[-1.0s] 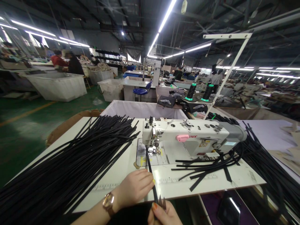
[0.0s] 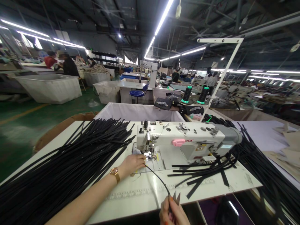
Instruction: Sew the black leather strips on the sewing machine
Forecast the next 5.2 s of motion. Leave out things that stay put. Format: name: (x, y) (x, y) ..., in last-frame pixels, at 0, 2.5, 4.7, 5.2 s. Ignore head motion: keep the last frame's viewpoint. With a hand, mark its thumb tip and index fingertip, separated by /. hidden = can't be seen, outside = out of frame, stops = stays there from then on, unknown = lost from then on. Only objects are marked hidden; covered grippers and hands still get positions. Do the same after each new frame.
black leather strip: (158, 178) (143, 187) hidden hidden
left hand: (146, 164)/(145, 165) (139, 169)/(143, 162) stops
right hand: (171, 197)/(166, 208) (166, 203)/(166, 211) unknown

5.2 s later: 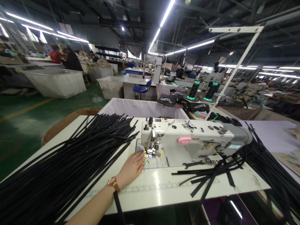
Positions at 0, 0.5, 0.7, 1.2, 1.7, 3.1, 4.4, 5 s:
black leather strip: hidden (143, 187) (146, 181) (147, 187) (147, 190) (147, 187) hidden (146, 187)
metal thread snips: hidden hidden hidden (152, 170) (151, 169) (153, 171) hidden (139, 158)
left hand: (143, 164)/(147, 157) (141, 164)/(147, 157) (139, 161)/(143, 156) (142, 164)/(146, 158) (142, 164)/(147, 158) (143, 163)/(148, 157) (135, 148)/(134, 151) (133, 151)/(132, 155)

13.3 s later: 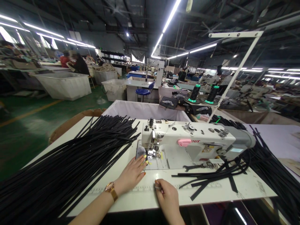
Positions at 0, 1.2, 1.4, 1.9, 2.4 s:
left hand: (144, 172)/(148, 163) (144, 145)/(148, 145) (147, 145)/(151, 144) unknown

